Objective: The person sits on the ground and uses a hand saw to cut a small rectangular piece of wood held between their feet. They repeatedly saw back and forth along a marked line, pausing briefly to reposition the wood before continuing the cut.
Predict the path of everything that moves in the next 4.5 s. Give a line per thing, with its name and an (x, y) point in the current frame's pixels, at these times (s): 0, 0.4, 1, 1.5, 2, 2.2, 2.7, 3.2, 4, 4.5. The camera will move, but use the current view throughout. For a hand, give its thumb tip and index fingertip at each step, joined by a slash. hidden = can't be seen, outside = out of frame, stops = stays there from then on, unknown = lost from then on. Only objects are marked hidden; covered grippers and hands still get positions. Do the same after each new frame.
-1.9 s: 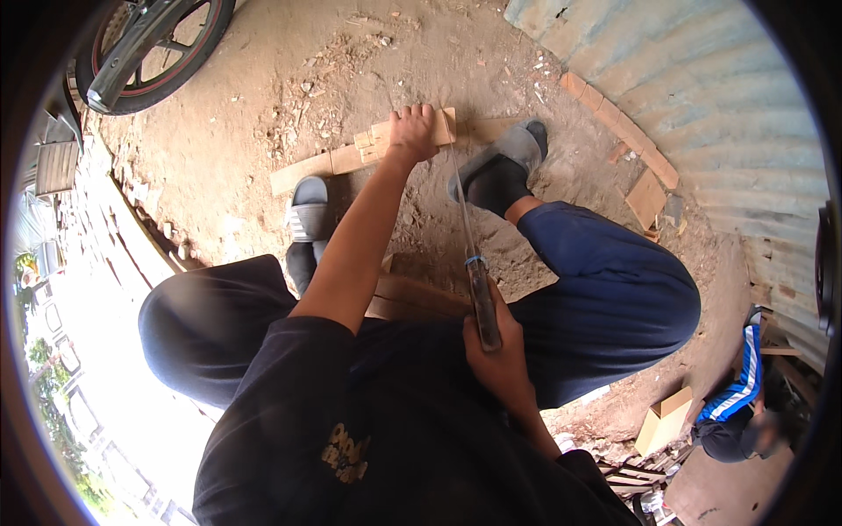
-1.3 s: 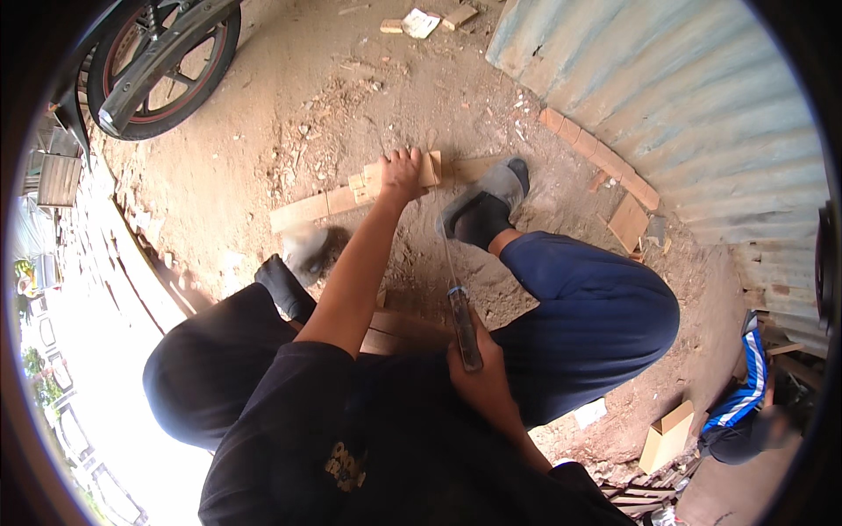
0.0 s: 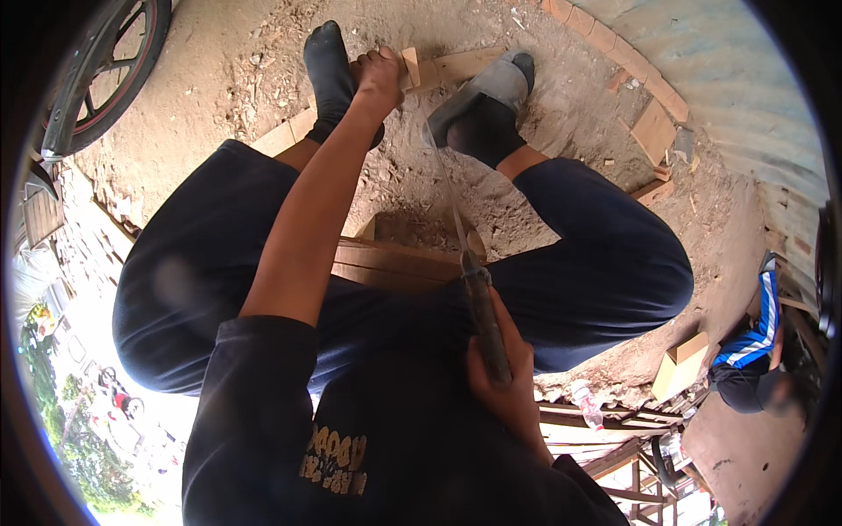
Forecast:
hand saw with dark handle: (466, 250) (454, 216) (461, 243) (458, 232) (478, 255) (510, 255) (480, 210) (515, 165) (482, 165) (483, 151)
short rectangular wood block: (383, 75) (379, 77) (381, 75) (373, 68) (370, 70) (370, 71) (369, 79) (365, 89) (370, 82) (383, 73)
small wood offcut: hidden hidden hidden hidden (392, 24) (392, 24) (392, 24) (392, 28) outside outside
left hand: (395, 93)/(377, 57) (396, 85)/(380, 56) (394, 89)/(380, 57) (387, 90)/(373, 51) (391, 89)/(375, 49) (386, 88)/(372, 52) (388, 93)/(370, 59) (401, 28)/(370, 37) (387, 96)/(368, 63) (387, 92)/(379, 67)
right hand: (473, 327)/(488, 272) (471, 312)/(483, 255) (475, 323)/(489, 263) (467, 309)/(480, 249) (494, 348)/(514, 293) (520, 351)/(539, 295) (491, 300)/(513, 245) (519, 248)/(539, 200) (496, 249)/(512, 197) (495, 241)/(511, 193)

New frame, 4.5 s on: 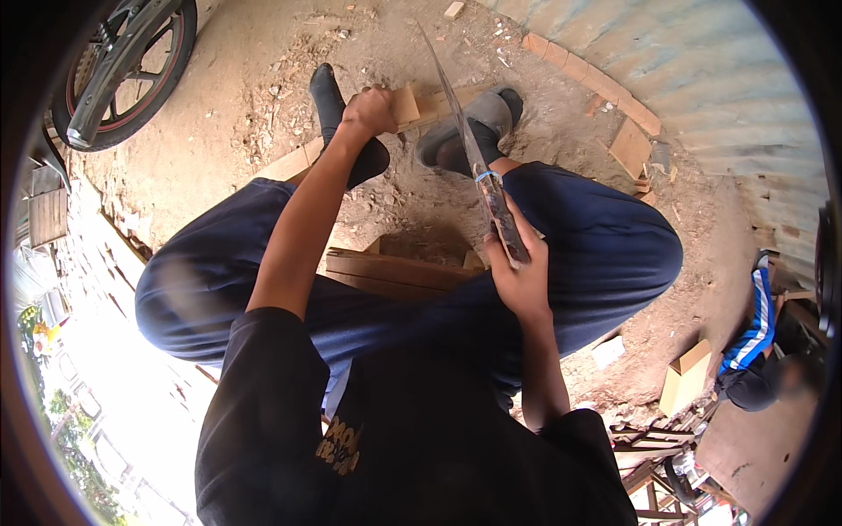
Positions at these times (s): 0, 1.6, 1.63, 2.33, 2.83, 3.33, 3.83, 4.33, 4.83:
hand saw with dark handle: (476, 160) (466, 174) (465, 176) (449, 193) (452, 193) (447, 197) (453, 205) (456, 195) (449, 190)
left hand: (391, 125)/(384, 103) (386, 133)/(385, 101) (385, 133)/(386, 101) (388, 125)/(384, 90) (387, 125)/(387, 93) (392, 128)/(386, 95) (393, 125)/(387, 94) (400, 116)/(394, 102) (384, 85)/(379, 94)
right hand: (491, 238)/(502, 195) (480, 245)/(493, 198) (479, 246)/(492, 199) (462, 261)/(474, 214) (464, 260)/(472, 218) (460, 263)/(474, 219) (467, 268)/(476, 226) (469, 258)/(476, 214) (462, 256)/(475, 206)

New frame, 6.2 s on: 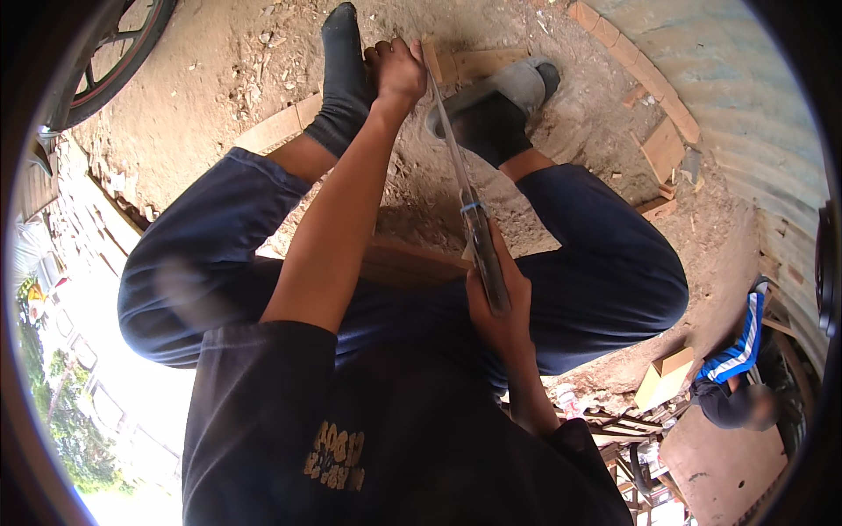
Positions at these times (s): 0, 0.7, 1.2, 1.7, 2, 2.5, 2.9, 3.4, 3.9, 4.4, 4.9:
hand saw with dark handle: (468, 195) (469, 197) (472, 199) (468, 203) (480, 191) (464, 171) (475, 183) (467, 182) (467, 158) (472, 185) (461, 139)
left hand: (420, 44)/(400, 48) (417, 44)/(396, 45) (417, 43)/(397, 44) (404, 54)/(395, 44) (413, 90)/(405, 49) (410, 88)/(394, 49) (403, 83)/(395, 47) (405, 80)/(395, 45) (396, 78)/(397, 44) (395, 82)/(400, 43) (404, 78)/(401, 47)
right hand: (475, 268)/(494, 215) (477, 275)/(497, 215) (482, 286)/(502, 228) (480, 281)/(496, 224) (486, 271)/(504, 215) (476, 265)/(488, 211) (485, 268)/(499, 210) (480, 256)/(489, 201) (481, 245)/(492, 191) (478, 253)/(490, 203) (476, 232)/(487, 178)

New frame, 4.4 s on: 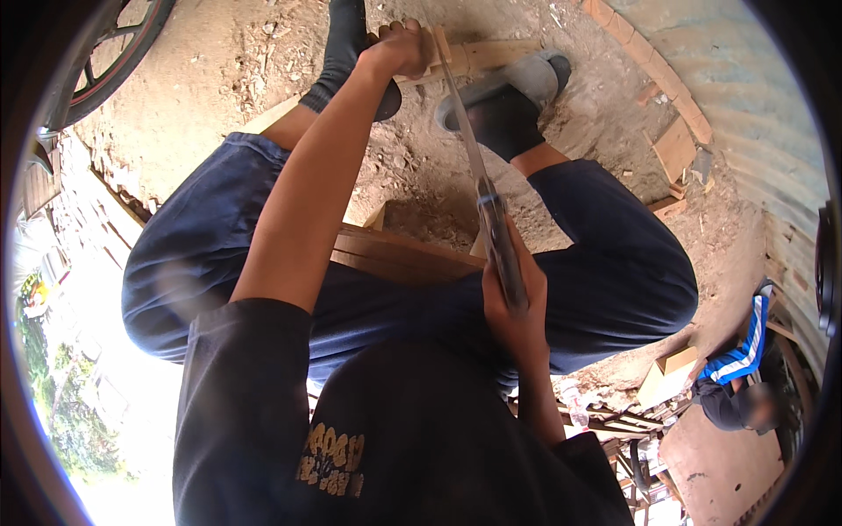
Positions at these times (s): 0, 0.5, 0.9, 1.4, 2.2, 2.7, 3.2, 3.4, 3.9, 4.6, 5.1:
hand saw with dark handle: (484, 184) (474, 136) (491, 196) (483, 217) (474, 187) (491, 245) (478, 186) (478, 220) (480, 203) (488, 232) (479, 186)
left hand: (404, 73)/(408, 34) (413, 70)/(410, 37) (417, 75)/(407, 37) (415, 73)/(406, 36) (413, 72)/(403, 35) (425, 71)/(415, 31) (416, 70)/(403, 35) (420, 73)/(404, 35) (419, 71)/(405, 32) (406, 64)/(407, 22) (403, 65)/(404, 26)
right hand: (489, 254)/(503, 203) (487, 232)/(500, 177) (500, 285)/(511, 232) (492, 297)/(502, 243) (486, 291)/(497, 238) (489, 318)/(513, 260) (484, 294)/(499, 237) (485, 292)/(499, 237) (486, 295)/(503, 242) (492, 307)/(513, 252) (484, 285)/(496, 233)

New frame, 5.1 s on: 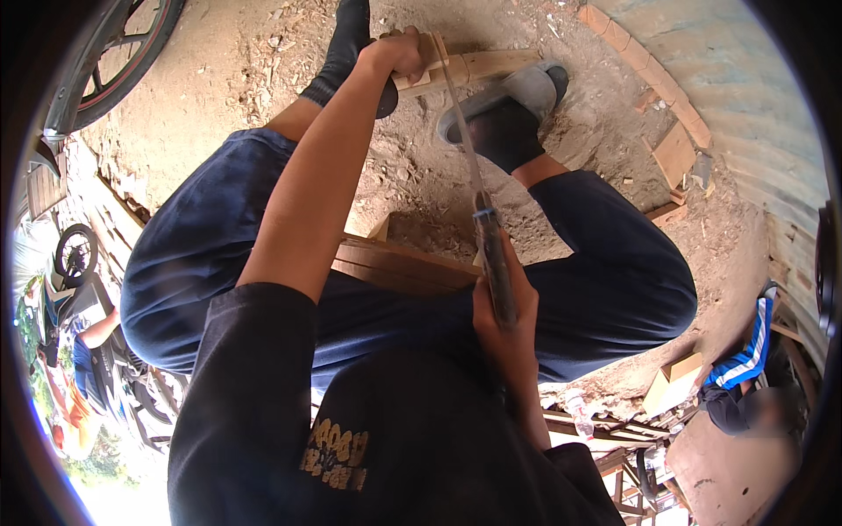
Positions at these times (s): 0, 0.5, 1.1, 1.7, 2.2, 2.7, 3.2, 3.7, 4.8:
hand saw with dark handle: (482, 197) (494, 221) (482, 231) (486, 201) (482, 218) (483, 214) (477, 208) (480, 194) (465, 122)
right hand: (486, 293)/(498, 243) (498, 300)/(507, 250) (496, 308)/(509, 251) (495, 289)/(512, 232) (492, 301)/(500, 247) (490, 296)/(506, 240) (488, 297)/(501, 242) (486, 278)/(500, 226) (473, 193)/(483, 145)

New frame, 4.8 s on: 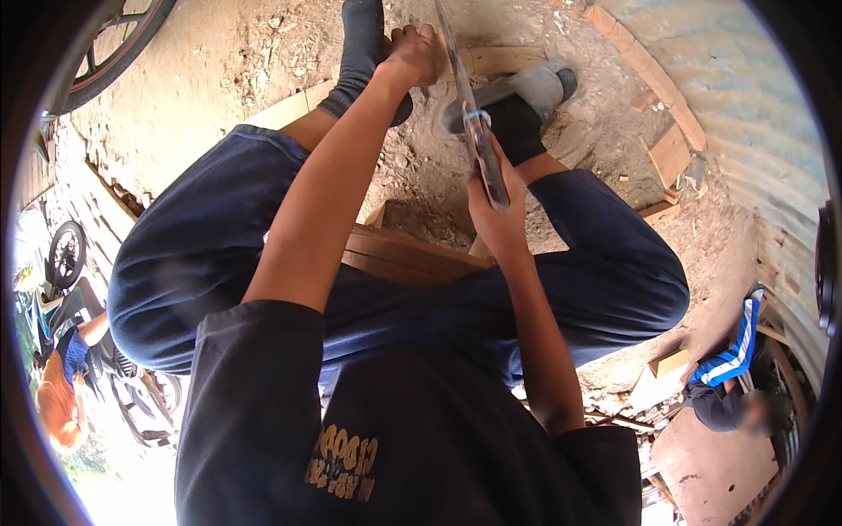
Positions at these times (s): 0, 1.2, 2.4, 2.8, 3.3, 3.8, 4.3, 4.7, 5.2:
hand saw with dark handle: (472, 110) (468, 111) (471, 124) (468, 109) (466, 85) (467, 114) (467, 91) (468, 109) (468, 83)
right hand: (476, 182)/(489, 134) (471, 173)/(485, 126) (473, 183)/(486, 135) (470, 169)/(484, 122) (468, 156)/(479, 110) (465, 173)/(484, 126) (466, 161)/(479, 114) (473, 164)/(483, 123) (469, 155)/(480, 108)

